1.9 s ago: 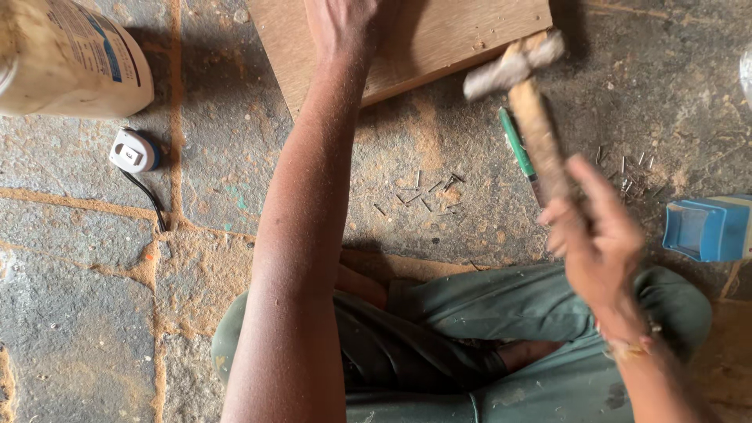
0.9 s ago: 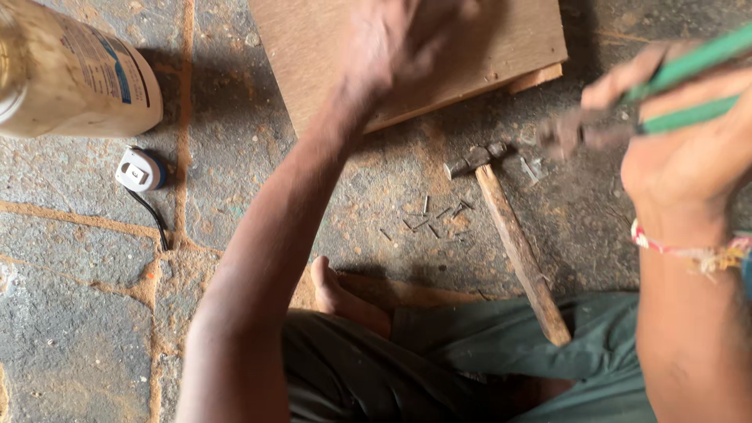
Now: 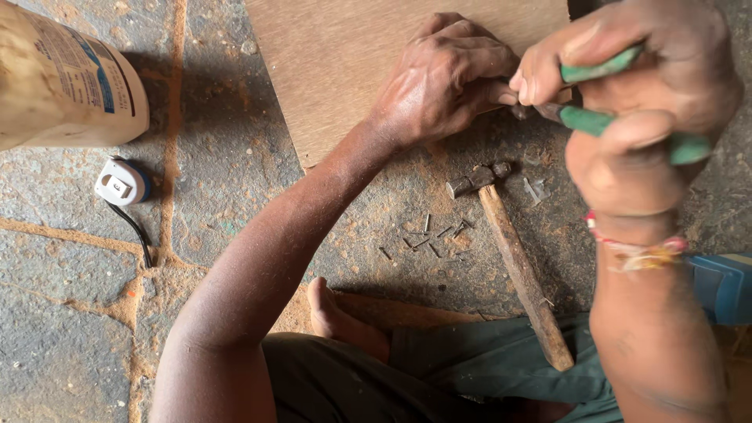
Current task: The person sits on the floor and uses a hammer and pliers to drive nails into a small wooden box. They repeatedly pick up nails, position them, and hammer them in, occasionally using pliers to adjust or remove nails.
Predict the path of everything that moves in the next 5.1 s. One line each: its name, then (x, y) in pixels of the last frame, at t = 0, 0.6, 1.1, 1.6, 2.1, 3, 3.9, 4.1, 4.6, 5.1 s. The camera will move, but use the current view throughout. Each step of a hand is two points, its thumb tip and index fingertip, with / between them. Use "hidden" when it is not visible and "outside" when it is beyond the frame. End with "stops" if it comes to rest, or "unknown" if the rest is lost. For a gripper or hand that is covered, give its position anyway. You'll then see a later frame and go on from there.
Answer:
wooden-handled hammer: (509, 247) (509, 247) (509, 247) (519, 217) (571, 136) (464, 153) (467, 132) (480, 140) (444, 134) (421, 138)
green-handled pliers: (593, 96) (623, 105) (594, 208) (576, 223) stops
left hand: (515, 102)/(511, 71) (532, 67)/(524, 35) (518, 38)/outside (479, 59)/outside (422, 8)/outside outside outside outside (643, 266)/(636, 260) (612, 243)/(621, 238)
right hand: (676, 44)/(619, 70) (709, 44)/(634, 82) (584, 223)/(617, 212) (550, 307)/(547, 306) (587, 244)/(616, 222) (502, 279)/(496, 238) (502, 267)/(523, 232) (510, 271)/(534, 235) (457, 265)/(505, 236) (455, 273)/(468, 215)

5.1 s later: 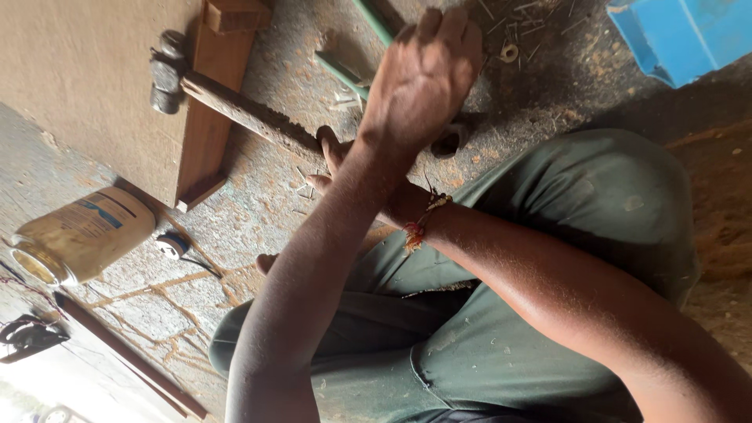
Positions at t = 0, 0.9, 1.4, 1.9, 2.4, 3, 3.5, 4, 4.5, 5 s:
wooden-handled hammer: (241, 112) (282, 67) (240, 116) (192, 160) (214, 141) (211, 128) (200, 134) (173, 119) (222, 122) (213, 147)
left hand: (443, 63)/(451, 49) (173, 126)/(163, 115) (189, 100)/(186, 95) (187, 105)/(182, 103) (189, 102)/(187, 100) (156, 96)/(120, 84) (175, 90)/(134, 82) (162, 98)/(132, 85) (173, 87)/(130, 76) (184, 97)/(138, 76)
right hand: (318, 189)/(320, 135) (308, 165)/(322, 148) (303, 187)/(292, 143) (272, 213)/(222, 176) (300, 203)/(264, 160) (299, 188)/(262, 142) (277, 189)/(237, 151) (274, 193)/(226, 167) (298, 175)/(262, 137) (292, 217)/(260, 171)

